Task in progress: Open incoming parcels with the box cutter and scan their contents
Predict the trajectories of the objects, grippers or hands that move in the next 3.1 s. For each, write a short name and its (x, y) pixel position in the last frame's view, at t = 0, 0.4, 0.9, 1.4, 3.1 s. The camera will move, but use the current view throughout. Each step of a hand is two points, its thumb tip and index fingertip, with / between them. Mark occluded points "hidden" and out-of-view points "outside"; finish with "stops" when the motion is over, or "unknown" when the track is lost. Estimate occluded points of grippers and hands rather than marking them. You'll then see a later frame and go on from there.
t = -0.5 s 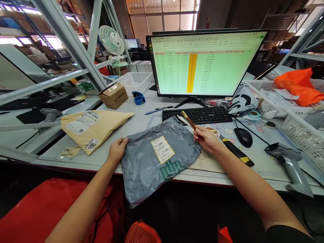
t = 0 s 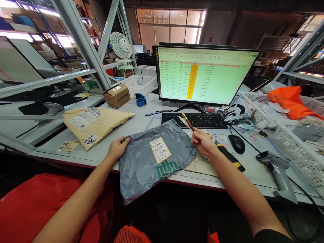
gray plastic mailer bag: (154, 157) (156, 156) (141, 136) (158, 150) hidden
thin brown pen-like tool: (188, 123) (194, 121) (171, 127) hidden hidden
left hand: (130, 138)/(129, 142) (128, 135)/(128, 141) (135, 157)/(143, 156) (134, 167)/(142, 167) unknown
right hand: (192, 132)/(189, 129) (196, 129)/(194, 126) (185, 138)/(178, 124) (156, 143)/(154, 131) (188, 131)/(187, 124)

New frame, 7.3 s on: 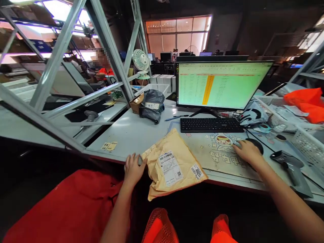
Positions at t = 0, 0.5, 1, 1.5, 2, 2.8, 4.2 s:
yellow padded envelope: (172, 165) (178, 154) (193, 155) (197, 147) (195, 144) (203, 150) (176, 157)
black and yellow box cutter: hidden (248, 151) (220, 128) (248, 128) (243, 129) (222, 160) (244, 155)
left hand: (146, 158)/(143, 155) (155, 130)/(154, 131) (212, 130)/(209, 118) (170, 141)/(164, 147) (176, 123)/(171, 132) (195, 150)/(183, 157) (191, 142)/(181, 147)

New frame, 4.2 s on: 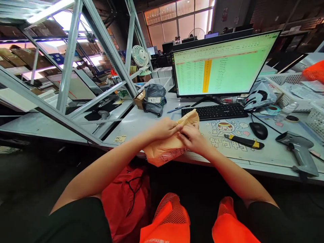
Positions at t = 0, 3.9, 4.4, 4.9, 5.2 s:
yellow padded envelope: (171, 142) hidden hidden hidden outside
white and pale yellow plastic packets: hidden hidden (161, 130) (190, 135) (200, 154)

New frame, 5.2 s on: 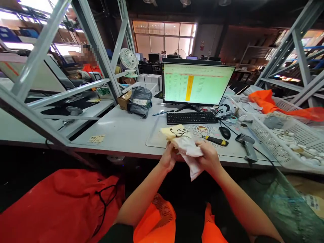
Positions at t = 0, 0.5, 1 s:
white and pale yellow plastic packets: (184, 147) (186, 147) (162, 145)
left hand: (178, 143)/(178, 139) (160, 148)/(163, 146) (142, 147)/(146, 145)
right hand: (196, 151)/(193, 149) (217, 143)/(219, 140) (243, 147)/(249, 149)

